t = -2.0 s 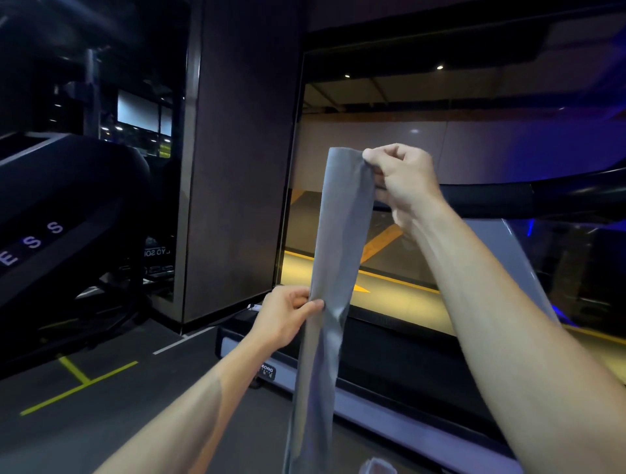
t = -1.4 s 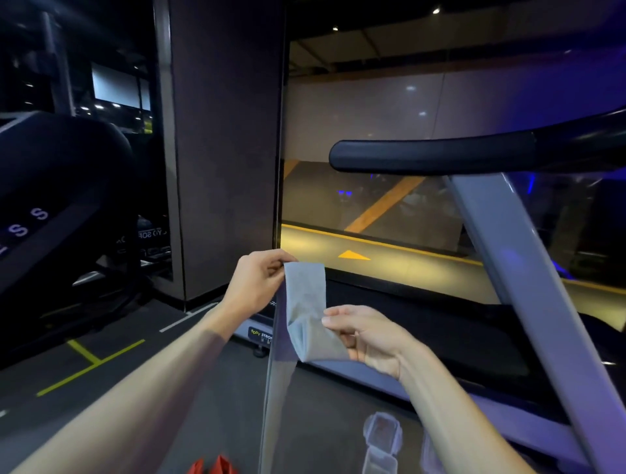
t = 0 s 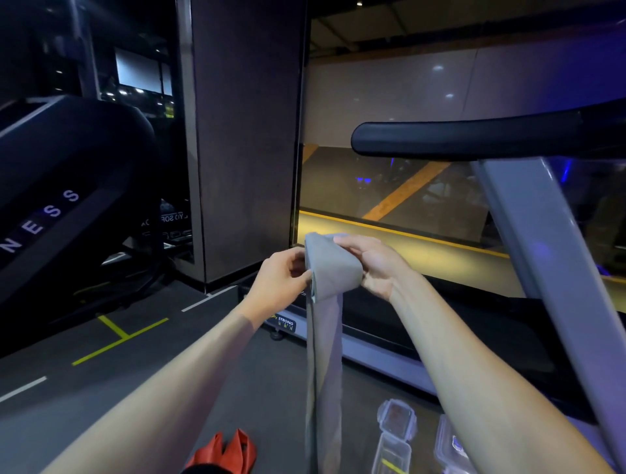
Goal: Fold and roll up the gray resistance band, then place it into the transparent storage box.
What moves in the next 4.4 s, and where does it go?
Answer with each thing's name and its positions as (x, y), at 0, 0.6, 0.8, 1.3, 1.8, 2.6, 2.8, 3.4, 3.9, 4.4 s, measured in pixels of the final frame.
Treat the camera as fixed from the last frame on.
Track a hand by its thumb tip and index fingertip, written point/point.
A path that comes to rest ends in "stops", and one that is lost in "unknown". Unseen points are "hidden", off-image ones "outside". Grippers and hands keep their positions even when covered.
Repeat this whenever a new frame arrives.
gray resistance band: (328, 293) (328, 283) (328, 284) (336, 288) (339, 280) (337, 286) (339, 292) (318, 344) (322, 356) (330, 359)
left hand: (310, 273)/(320, 258) (333, 319)/(328, 320) (326, 320)/(321, 331) (326, 311)/(331, 317) (334, 304)/(330, 316) (318, 309)/(317, 312) (299, 300)/(312, 298) (282, 292)/(293, 287) (291, 312)/(310, 303) (314, 317)/(329, 311)
right hand: (333, 241)/(321, 242) (339, 210)/(331, 209) (337, 212)/(331, 211) (343, 209)/(336, 205) (339, 202)/(337, 199) (361, 214)/(354, 212) (382, 261)/(368, 261) (359, 358)/(353, 360) (328, 320)/(317, 320) (337, 315)/(326, 317)

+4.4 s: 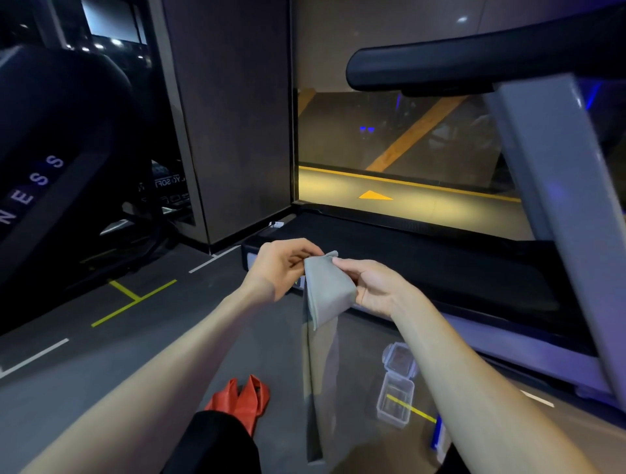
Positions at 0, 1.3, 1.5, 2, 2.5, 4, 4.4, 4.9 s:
gray resistance band: (326, 308) (317, 307) (320, 290) (314, 263) (316, 265) (330, 260) (332, 261) (335, 257)
left hand: (307, 267)/(322, 259) (300, 286)/(306, 273) (303, 296)/(305, 279) (295, 271)/(297, 262) (294, 275)/(298, 273) (316, 293)/(314, 275) (318, 291)/(313, 298) (307, 284)/(305, 291)
right hand: (331, 263)/(321, 266) (316, 263)/(314, 264) (319, 242)/(319, 244) (316, 206)/(317, 208) (315, 193)/(319, 196) (328, 180)/(332, 183) (337, 180)/(342, 183) (358, 202)/(359, 203)

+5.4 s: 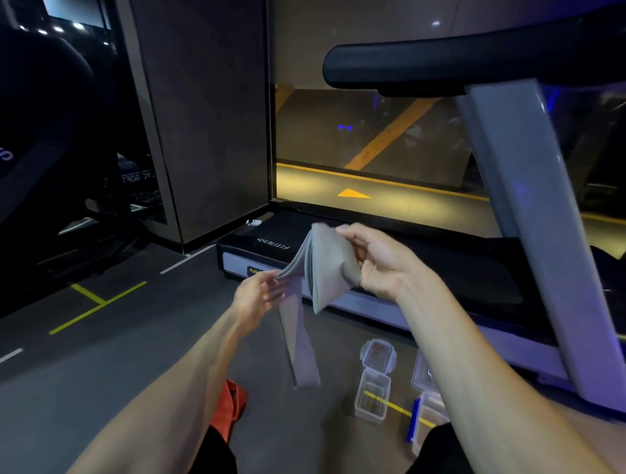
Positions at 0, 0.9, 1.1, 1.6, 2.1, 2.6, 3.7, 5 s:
gray resistance band: (320, 274) (311, 312) (311, 318) (313, 324) (310, 320) (310, 307) (299, 311) (300, 313)
left hand: (274, 276)/(284, 274) (295, 282)/(303, 279) (300, 284)/(308, 281) (303, 298)/(313, 296) (301, 299)/(308, 293) (280, 298)/(290, 294) (288, 351)/(291, 344) (290, 330)/(290, 333)
right hand: (332, 234)/(332, 235) (316, 279)/(313, 279) (317, 283)/(315, 285) (316, 295)/(312, 301) (313, 299)/(309, 298) (310, 288)/(308, 290) (298, 287)/(299, 286) (299, 292)/(300, 291)

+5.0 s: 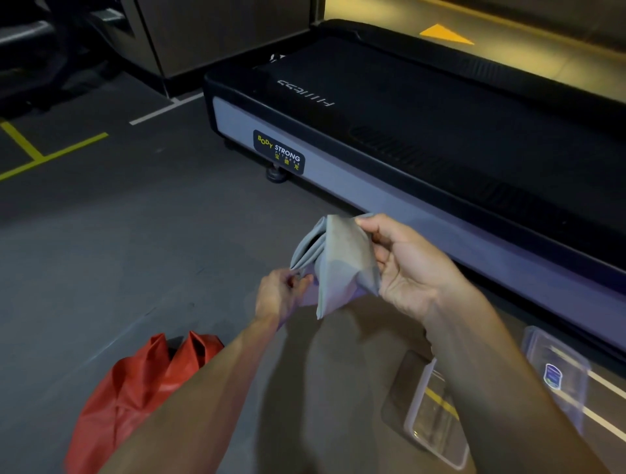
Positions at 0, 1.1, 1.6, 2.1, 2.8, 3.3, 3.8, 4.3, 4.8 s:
gray resistance band: (339, 264) (320, 329) (314, 270) (308, 314) (294, 340) (295, 340) (281, 311) (284, 302) (287, 304)
left hand: (313, 280)/(312, 287) (309, 289)/(320, 281) (305, 233)/(310, 227) (293, 285)/(298, 279) (281, 309)/(270, 308) (274, 328)/(283, 325) (260, 296)/(267, 304) (269, 274)/(274, 297) (283, 296)/(273, 301)
right hand: (350, 223)/(353, 223) (326, 310)/(323, 314) (318, 259)/(315, 263) (313, 327)/(310, 338) (298, 352)/(303, 361) (300, 350)/(304, 356) (279, 295)/(282, 305) (283, 291)/(283, 295) (290, 291)/(297, 290)

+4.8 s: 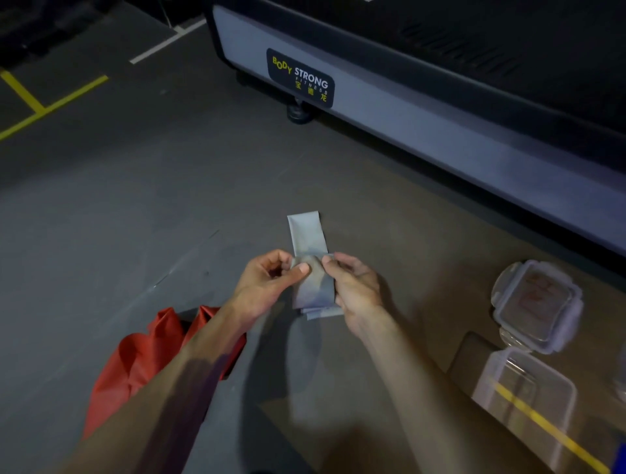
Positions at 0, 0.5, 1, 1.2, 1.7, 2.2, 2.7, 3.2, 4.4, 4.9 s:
gray resistance band: (314, 277) (320, 289) (329, 287) (333, 291) (334, 293) (336, 302) (337, 298) (336, 300) (347, 287) (348, 286)
left hand: (307, 268)/(295, 273) (316, 279)/(314, 274) (327, 265)/(321, 257) (332, 271)/(327, 256) (333, 262)/(329, 251) (350, 254)/(355, 230) (348, 249)/(348, 244) (350, 253)/(350, 249) (332, 265)/(341, 232) (325, 260)/(335, 235)
right hand: (317, 259)/(326, 258) (355, 272)/(352, 266) (374, 261)/(372, 242) (379, 265)/(377, 246) (372, 263)/(376, 235) (356, 261)/(365, 237) (371, 253)/(365, 250) (366, 253)/(359, 252) (397, 235)/(392, 228) (398, 236)/(395, 230)

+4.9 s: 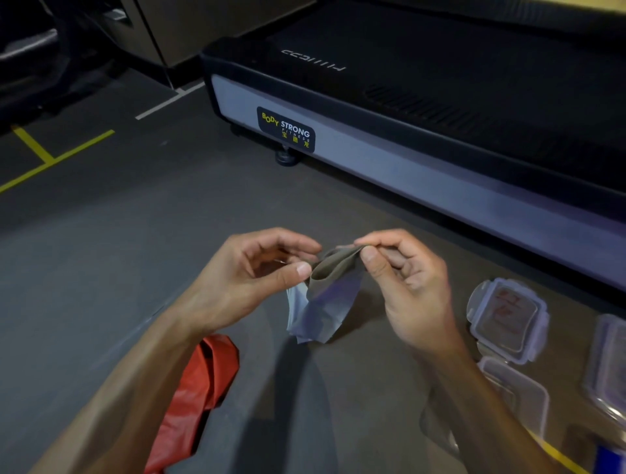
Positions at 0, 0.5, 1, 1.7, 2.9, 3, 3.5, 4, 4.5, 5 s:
gray resistance band: (325, 293) (325, 291) (327, 285) (326, 293) (322, 296) (322, 297) (308, 203) hidden hidden hidden
left hand: (305, 271)/(313, 251) (320, 251)/(325, 251) (322, 247)/(323, 246) (332, 264)/(335, 258) (325, 268)/(331, 265) (325, 268)/(329, 265) (345, 203)/(313, 96) unknown
right hand: (365, 251)/(360, 245) (361, 252)/(356, 245) (365, 257)/(358, 248) (354, 250)/(352, 243) (349, 254)/(340, 240) (350, 253)/(342, 244) (375, 106)/(364, 106) unknown

